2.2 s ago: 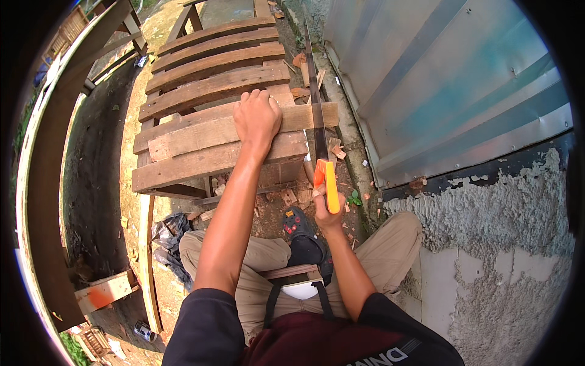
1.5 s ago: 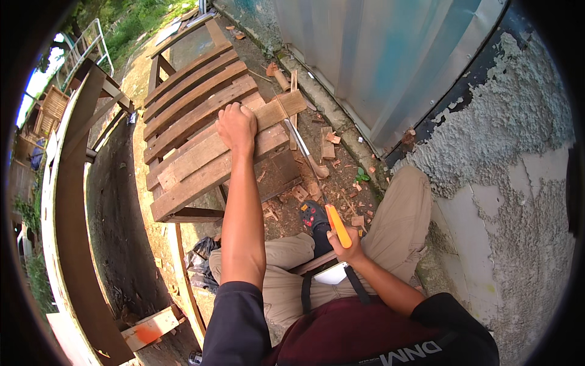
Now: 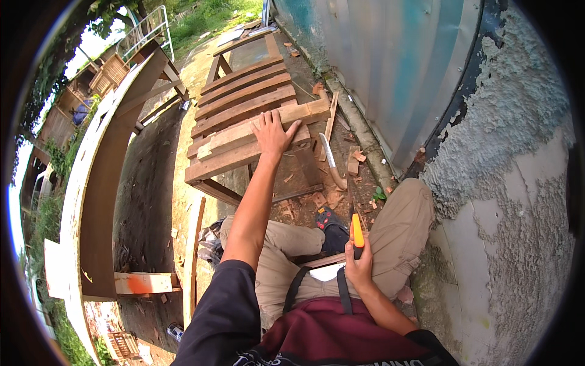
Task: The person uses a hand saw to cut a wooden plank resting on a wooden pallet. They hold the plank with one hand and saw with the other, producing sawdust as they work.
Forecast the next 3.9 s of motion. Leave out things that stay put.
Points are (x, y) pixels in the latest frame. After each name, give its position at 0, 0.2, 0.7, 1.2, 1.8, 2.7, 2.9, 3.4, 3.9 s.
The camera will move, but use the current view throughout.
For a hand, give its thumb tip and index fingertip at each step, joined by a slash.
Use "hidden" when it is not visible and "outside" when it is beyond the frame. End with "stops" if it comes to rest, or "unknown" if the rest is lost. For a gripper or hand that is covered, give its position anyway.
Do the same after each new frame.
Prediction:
hand saw with yellow-orange handle: (353, 206) (351, 206) (350, 198) (340, 205) (353, 198) (352, 174) (330, 148) (332, 159) (326, 148)
left hand: (298, 122)/(273, 108) (295, 122)/(275, 110) (290, 112)/(276, 111) (292, 120)/(275, 108) (298, 123)/(277, 113) (272, 102)/(265, 102) (281, 110)/(273, 115) (283, 107)/(276, 113) (275, 112)/(271, 116)
right hand: (346, 244)/(352, 239) (347, 245)/(352, 236) (358, 243)/(355, 230) (358, 242)/(352, 230) (367, 239)/(359, 248) (349, 227)/(350, 226) (333, 183)/(334, 186) (334, 196)/(337, 199) (330, 185)/(334, 192)

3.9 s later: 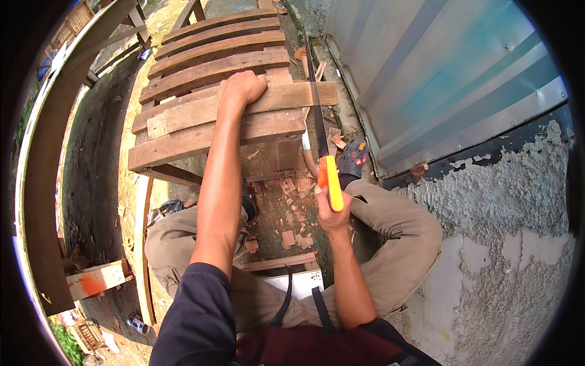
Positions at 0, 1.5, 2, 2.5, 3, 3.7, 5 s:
hand saw with yellow-orange handle: (322, 142) (323, 125) (323, 118) (322, 106) (321, 118) (323, 166) (326, 167)
left hand: (260, 79)/(251, 83) (294, 80)/(285, 87) (295, 80)/(288, 87) (295, 82)/(287, 88) (291, 81)/(284, 88) (291, 80)/(282, 88) (306, 105)/(290, 80)
right hand: (319, 191)/(322, 199) (321, 176)/(323, 184) (322, 171)/(324, 179) (319, 163)/(324, 173) (317, 169)/(320, 177) (320, 219)/(320, 223) (322, 217)/(322, 223)

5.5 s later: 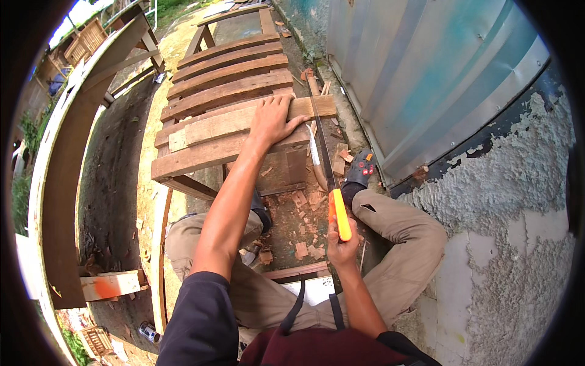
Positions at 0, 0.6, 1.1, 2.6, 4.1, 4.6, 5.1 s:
hand saw with yellow-orange handle: (329, 172) (331, 196) (334, 198) (328, 182) (325, 152) (323, 128) (320, 121)
left hand: (307, 118)/(289, 95) (297, 98)/(287, 98) (292, 99)/(287, 102) stops
right hand: (327, 230)/(336, 217) (335, 237)/(336, 237) (339, 238)/(338, 232) (333, 223)/(333, 220) (328, 196)/(328, 195) (324, 172)/(325, 176) (319, 166)/(320, 164)

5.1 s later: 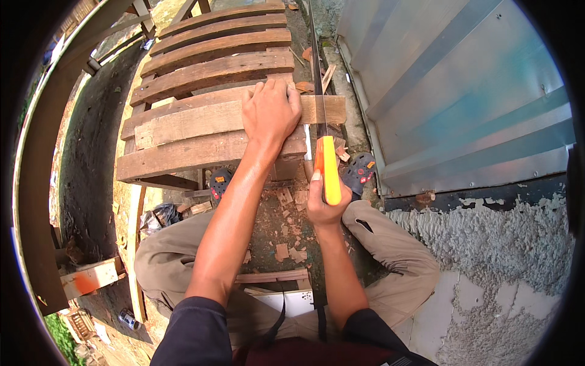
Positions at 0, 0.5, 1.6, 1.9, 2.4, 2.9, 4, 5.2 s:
hand saw with yellow-orange handle: (322, 126) (323, 146) (326, 163) (328, 191) (333, 213) (327, 169) (323, 171) (328, 209)
left hand: (288, 89)/(280, 93) (289, 87)/(281, 91) (289, 86)/(282, 89) (287, 87)/(279, 91) (289, 86)/(279, 92) (301, 99)/(282, 98) (305, 122)/(288, 91) (305, 124)/(287, 93)
right hand: (314, 184)/(315, 182) (315, 198)/(316, 202) (320, 222)/(323, 230) (324, 246)/(324, 244) (330, 269)/(329, 272) (327, 228)/(324, 232) (314, 234)/(319, 244) (322, 277)/(325, 281)

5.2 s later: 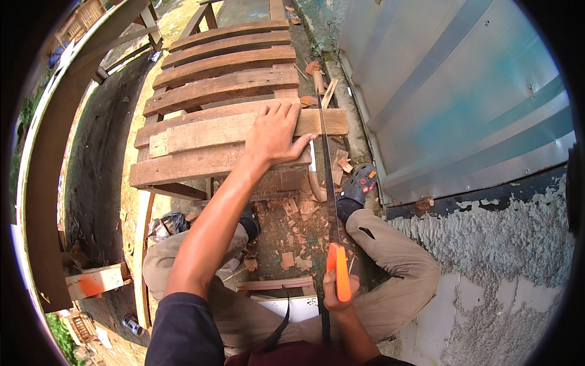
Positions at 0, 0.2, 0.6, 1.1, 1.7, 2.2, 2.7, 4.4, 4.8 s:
hand saw with yellow-orange handle: (333, 215) (331, 149) (333, 211) (332, 225) (333, 205) (332, 218) (332, 225) (332, 149) (336, 208)
right hand: (327, 279)/(329, 283) (327, 211)/(330, 224) (328, 262)/(330, 269) (325, 277)/(328, 282) (331, 264)/(332, 268) (328, 275)/(329, 273) (326, 276)/(329, 281) (330, 223)/(334, 233) (331, 261)/(333, 266)

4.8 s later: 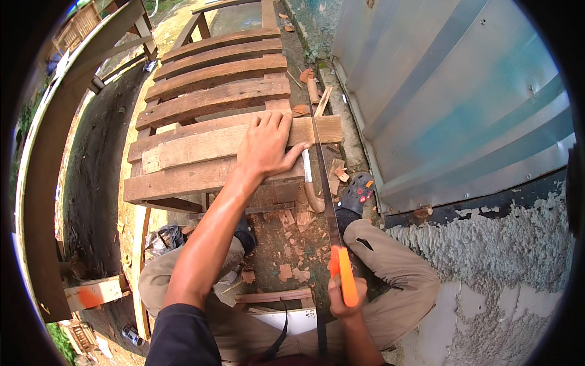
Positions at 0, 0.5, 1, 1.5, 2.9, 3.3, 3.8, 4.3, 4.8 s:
hand saw with yellow-orange handle: (332, 220) (330, 211) (329, 229) (330, 240) (322, 183) (326, 157) (324, 136) (315, 127) (330, 259)
right hand: (327, 273)/(330, 278) (327, 263)/(327, 270) (322, 287)/(321, 285) (326, 291)/(327, 290) (320, 239)/(323, 244) (321, 220)/(327, 230) (323, 205)/(324, 215) (311, 191)/(313, 196) (329, 324)/(331, 325)

